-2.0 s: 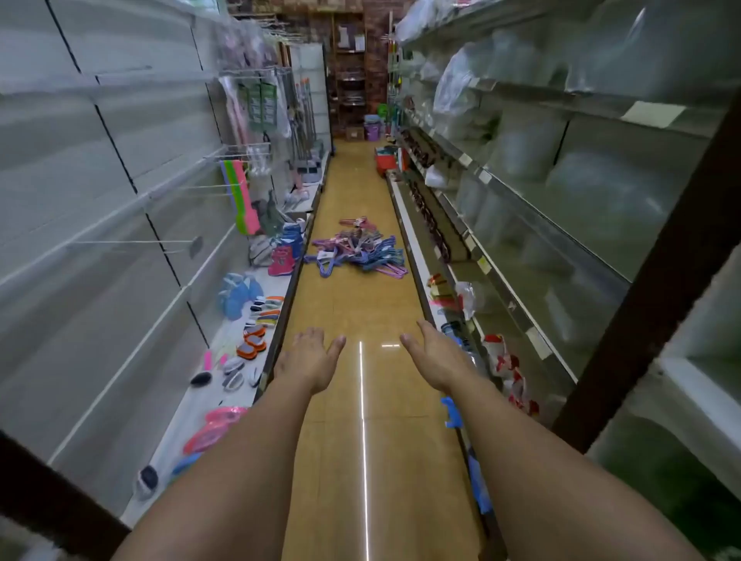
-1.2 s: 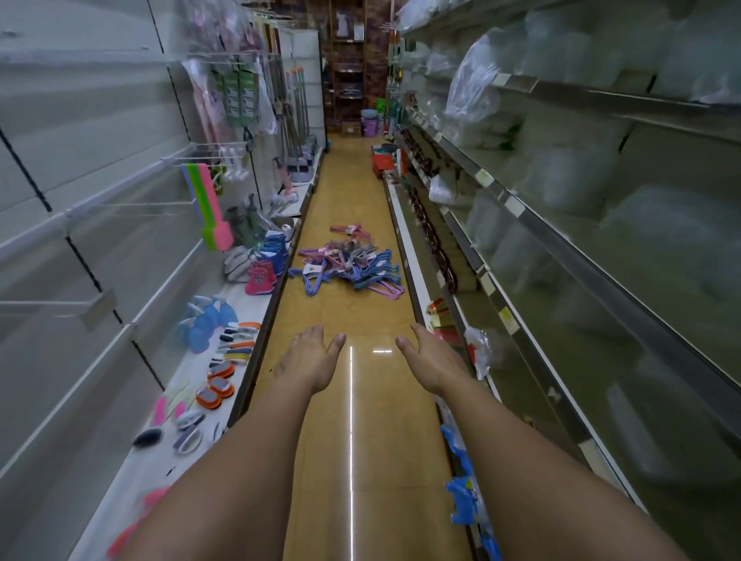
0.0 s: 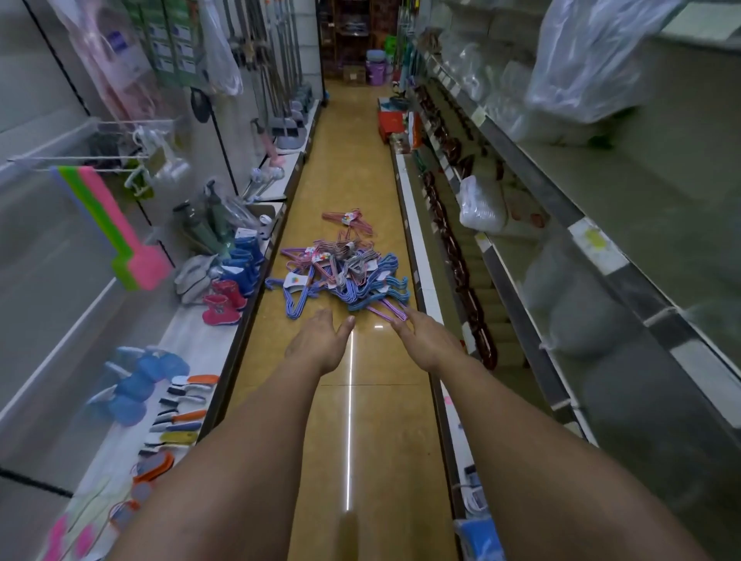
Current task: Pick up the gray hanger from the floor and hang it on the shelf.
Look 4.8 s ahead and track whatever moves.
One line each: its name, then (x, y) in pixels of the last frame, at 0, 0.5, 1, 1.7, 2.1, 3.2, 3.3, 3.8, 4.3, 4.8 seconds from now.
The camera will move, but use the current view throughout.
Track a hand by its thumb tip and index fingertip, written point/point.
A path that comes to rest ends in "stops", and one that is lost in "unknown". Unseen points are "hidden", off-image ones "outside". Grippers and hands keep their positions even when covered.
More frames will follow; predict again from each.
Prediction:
gray hanger bundle without label: hidden hidden hidden hidden (344, 221) (343, 268) (343, 267) (349, 260) (351, 203) (323, 154)
left hand: (352, 314)/(328, 303) (335, 235)/(321, 232) (320, 203)/(314, 209) (340, 183)/(331, 184) (344, 221)/(338, 226) (344, 274)/(349, 275) (343, 273)/(349, 271) (338, 255)/(339, 254) (341, 201)/(336, 191) (308, 147)/(307, 144)
right hand: (392, 315)/(398, 304) (372, 230)/(381, 234) (353, 200)/(362, 206) (362, 173)/(369, 177) (361, 214)/(367, 216) (344, 267)/(350, 272) (344, 267)/(351, 272) (358, 262)/(362, 265) (363, 201)/(361, 201) (338, 148)/(332, 150)

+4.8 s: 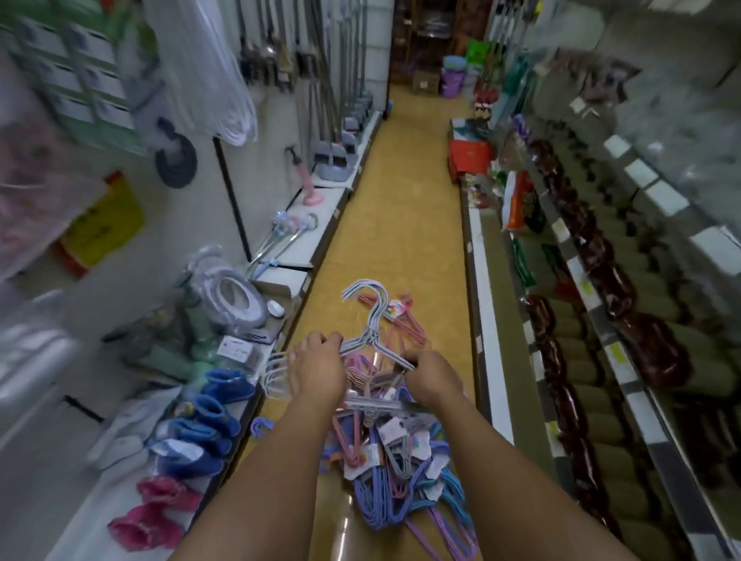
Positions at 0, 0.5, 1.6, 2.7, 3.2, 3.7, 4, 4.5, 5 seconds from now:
gray hanger bundle without label: (368, 372) (217, 469) hidden hidden hidden hidden hidden hidden hidden
left hand: (336, 351)/(337, 333) (153, 507)/(164, 483) unknown
right hand: (407, 373)/(391, 371) (269, 428)/(258, 418) unknown

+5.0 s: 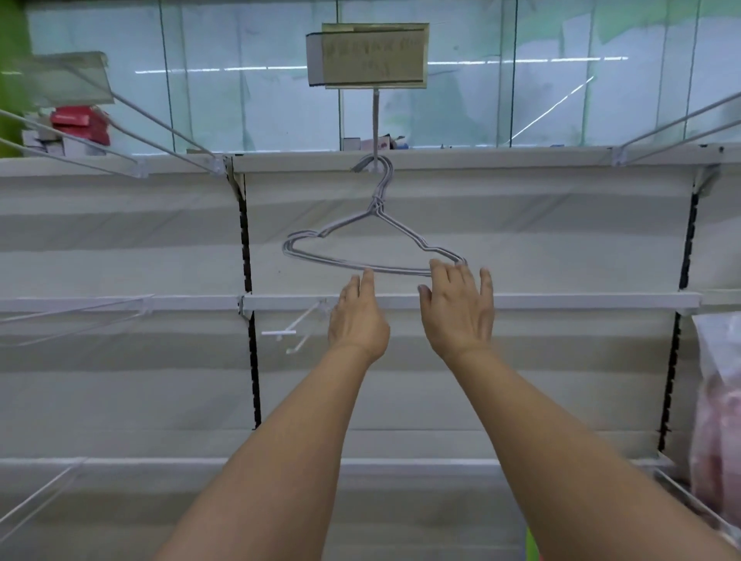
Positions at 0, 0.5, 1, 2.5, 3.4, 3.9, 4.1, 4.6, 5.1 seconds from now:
left hand: (368, 310)/(361, 264) (390, 452)/(374, 423) outside unknown
right hand: (425, 283)/(434, 259) (452, 461)/(464, 450) outside unknown

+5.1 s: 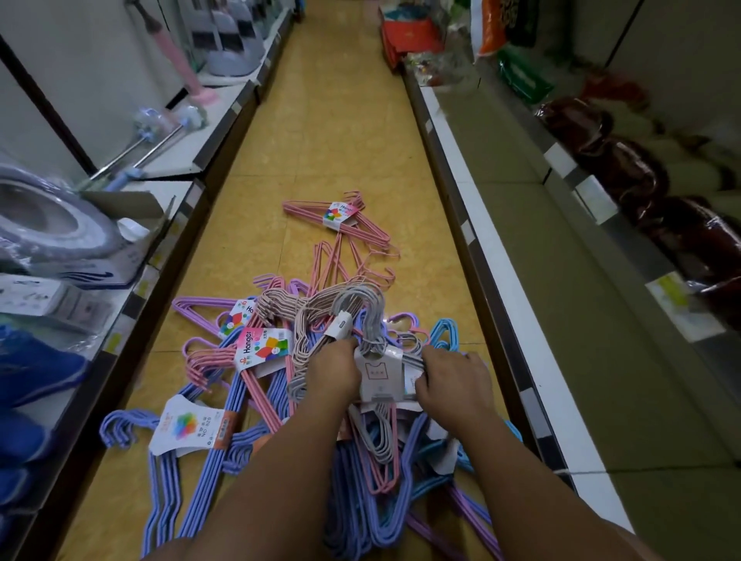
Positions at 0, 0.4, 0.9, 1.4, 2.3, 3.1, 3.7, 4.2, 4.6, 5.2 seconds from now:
gray hanger bundle with white label: (379, 375) (393, 333) outside hidden hidden hidden hidden hidden hidden hidden
left hand: (342, 361)/(354, 337) (358, 313)/(368, 287) outside unknown
right hand: (418, 371)/(422, 362) (448, 321)/(438, 308) outside unknown

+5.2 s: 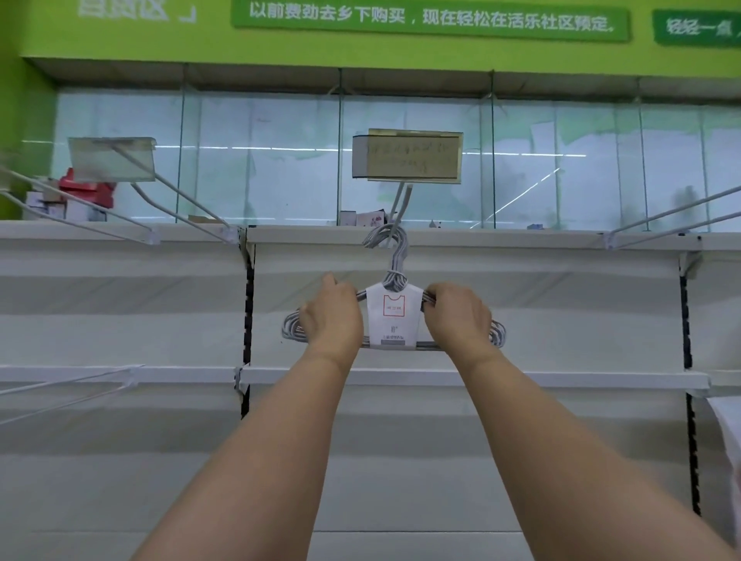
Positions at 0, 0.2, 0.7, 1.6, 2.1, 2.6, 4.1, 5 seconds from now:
left hand: (333, 299)/(346, 300) (342, 309)/(352, 305) (366, 322)/(353, 283) (405, 502)/(386, 476) outside unknown
right hand: (435, 297)/(429, 303) (433, 298)/(429, 297) (438, 318)/(433, 288) (462, 551)/(458, 518) outside unknown

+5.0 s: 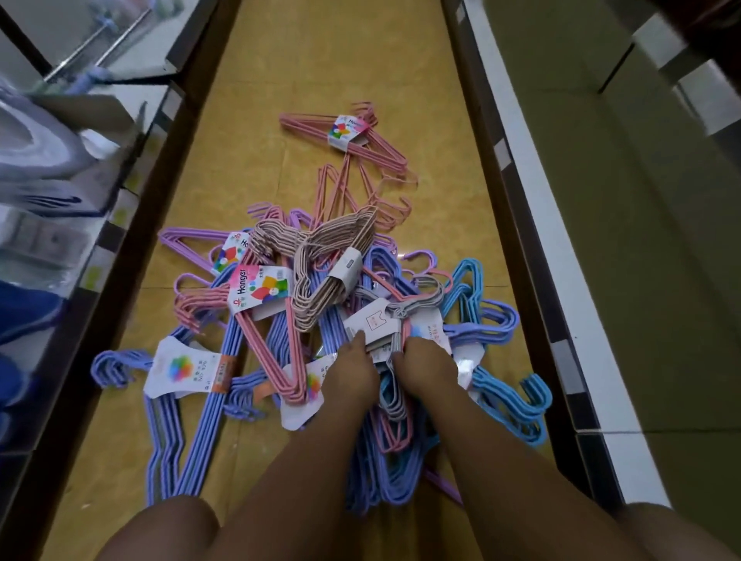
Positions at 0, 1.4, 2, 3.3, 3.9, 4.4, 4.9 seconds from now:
gray hanger bundle with white label: (382, 333) (440, 263) hidden hidden hidden hidden hidden
left hand: (367, 355)/(356, 325) (383, 232)/(394, 216) unknown
right hand: (397, 348)/(407, 358) (481, 224)/(483, 250) unknown

